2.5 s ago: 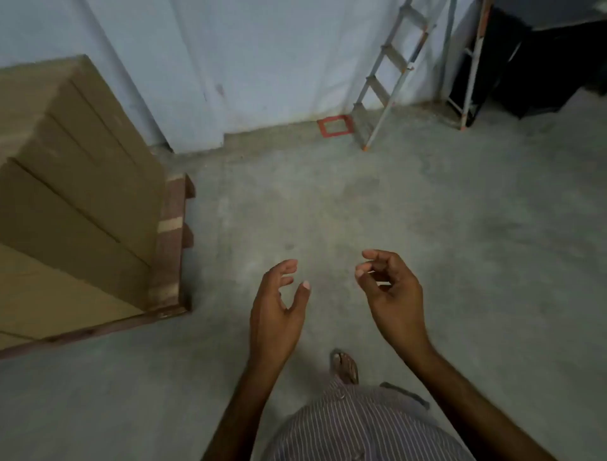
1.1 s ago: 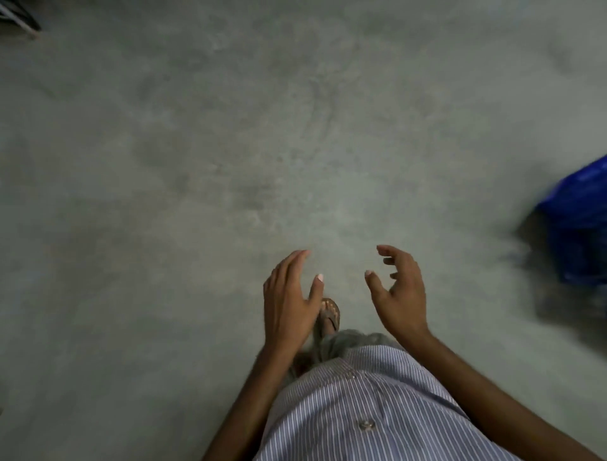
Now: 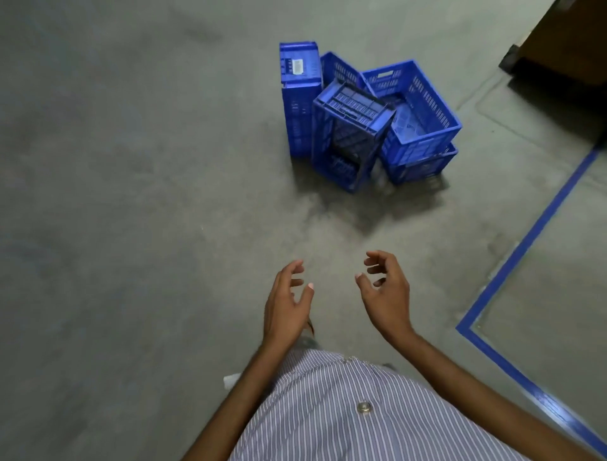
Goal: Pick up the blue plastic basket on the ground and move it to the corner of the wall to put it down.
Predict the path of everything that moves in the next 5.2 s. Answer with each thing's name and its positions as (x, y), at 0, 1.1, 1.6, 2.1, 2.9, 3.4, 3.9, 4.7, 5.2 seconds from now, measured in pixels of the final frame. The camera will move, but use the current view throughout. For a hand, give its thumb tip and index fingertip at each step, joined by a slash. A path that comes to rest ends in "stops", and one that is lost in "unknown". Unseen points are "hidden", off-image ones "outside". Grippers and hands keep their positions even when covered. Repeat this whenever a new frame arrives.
blue basket with dusty slotted bottom: (348, 138) (348, 138) (348, 138) (354, 135) (348, 122) (331, 110) (319, 126) (308, 148) (296, 159)
left hand: (310, 278)/(303, 255) (323, 86)/(320, 84) (322, 99)/(322, 101) (323, 110)/(325, 109) (303, 130)/(289, 138) (250, 128)/(274, 129) (242, 122)/(261, 130) (233, 108)/(250, 129) (220, 134)/(241, 155)
right hand: (359, 269)/(368, 249) (363, 86)/(366, 74) (351, 106)/(347, 100) (338, 127)/(340, 112) (345, 37)/(353, 45) (364, 5)/(368, 8) (362, 32)/(363, 42) (347, 50)/(361, 70) (325, 49)/(339, 86)

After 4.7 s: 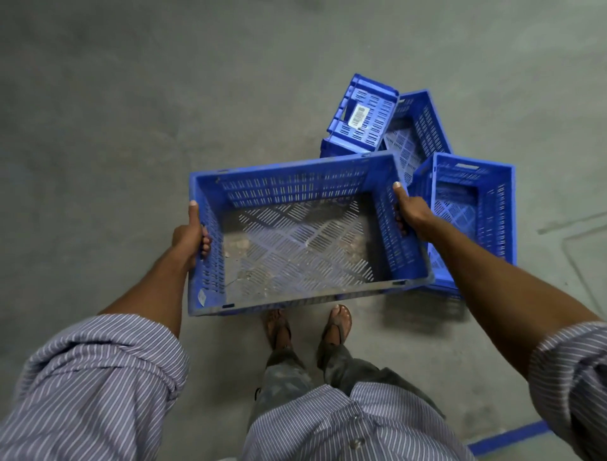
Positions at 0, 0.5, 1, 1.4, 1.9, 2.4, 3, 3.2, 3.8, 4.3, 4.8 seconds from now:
blue basket with dusty slotted bottom: (305, 238) (280, 250) (178, 300) outside outside outside outside outside outside outside outside
left hand: (195, 199)/(205, 232) (153, 236)/(168, 272) (8, 331)/(42, 363) outside outside outside outside outside outside outside outside
right hand: (391, 180)/(397, 212) (357, 169)/(362, 210) (227, 182)/(249, 219) (3, 228)/(70, 257) outside outside outside outside outside outside outside

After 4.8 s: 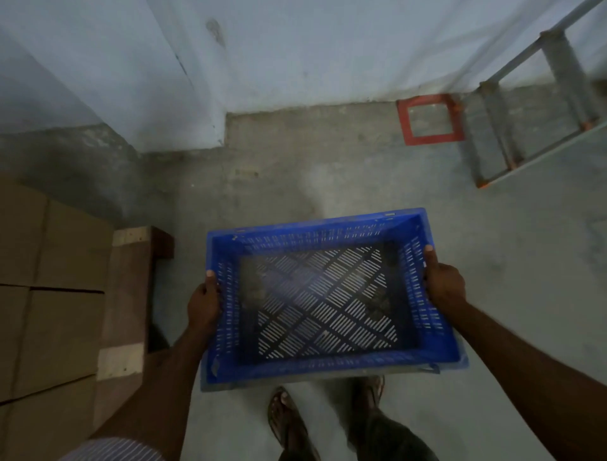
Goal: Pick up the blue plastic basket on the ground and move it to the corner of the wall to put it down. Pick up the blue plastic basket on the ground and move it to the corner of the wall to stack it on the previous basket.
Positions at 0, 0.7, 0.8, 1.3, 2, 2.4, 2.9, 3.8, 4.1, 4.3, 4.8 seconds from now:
blue basket with dusty slotted bottom: (327, 298) (305, 185) (301, 176) (302, 153) (301, 150) stops
left hand: (209, 269)/(220, 298) (219, 156)/(229, 175) (223, 150)/(232, 167) (241, 133)/(247, 146) (241, 131)/(248, 143) (242, 131)/(250, 143) (245, 141)/(245, 141) (340, 375)/(342, 359) outside unknown
right hand: (429, 243)/(421, 283) (371, 129)/(371, 169) (364, 125)/(365, 163) (350, 116)/(352, 141) (347, 114)/(350, 138) (348, 114)/(351, 137) (348, 132)/(351, 136) (601, 391)/(559, 376) outside unknown

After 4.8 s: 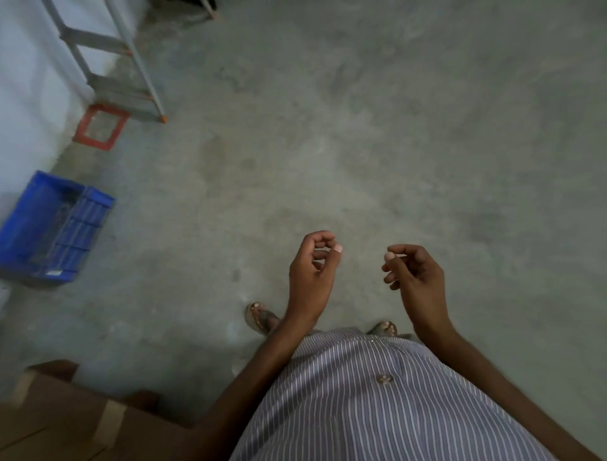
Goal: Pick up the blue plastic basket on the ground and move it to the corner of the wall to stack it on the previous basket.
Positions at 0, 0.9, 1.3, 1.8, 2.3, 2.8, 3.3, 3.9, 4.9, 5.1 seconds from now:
left hand: (338, 245)/(334, 237) outside outside outside outside outside outside outside outside outside
right hand: (392, 255)/(391, 252) outside outside outside outside outside outside outside outside outside

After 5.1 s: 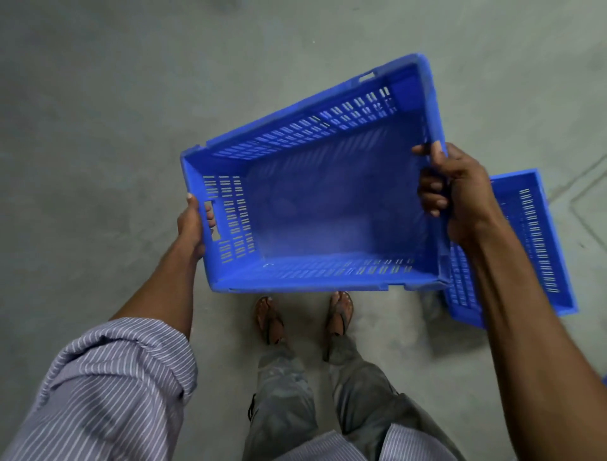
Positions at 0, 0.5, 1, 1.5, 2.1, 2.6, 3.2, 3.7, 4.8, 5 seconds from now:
blue solid-bottom basket with barcode label: (322, 190) (271, 204) (240, 232) (189, 291) outside outside outside outside outside outside
left hand: (189, 195)/(208, 212) (111, 185)/(131, 216) (28, 237)/(50, 275) outside outside outside unknown
right hand: (430, 143)/(417, 154) (390, 139)/(381, 169) (348, 143)/(353, 175) (239, 174)/(266, 227) outside outside outside unknown

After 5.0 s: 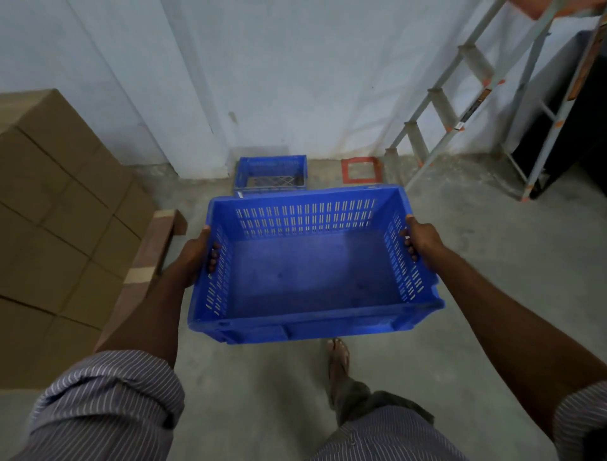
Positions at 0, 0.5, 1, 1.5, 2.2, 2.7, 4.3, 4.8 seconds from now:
blue solid-bottom basket with barcode label: (311, 268) (256, 180) (243, 154) (260, 156) (265, 154) (264, 155) (268, 160) (267, 160)
left hand: (209, 221)/(217, 244) (180, 152)/(187, 166) (194, 133)/(196, 142) (222, 145)/(225, 149) (232, 139)/(234, 146) (232, 141)/(234, 147) unknown
right hand: (404, 213)/(398, 235) (323, 143)/(324, 168) (294, 133)/(293, 148) (300, 141)/(303, 146) (300, 136)/(303, 142) (301, 141)/(301, 145) (304, 143)/(304, 146) unknown

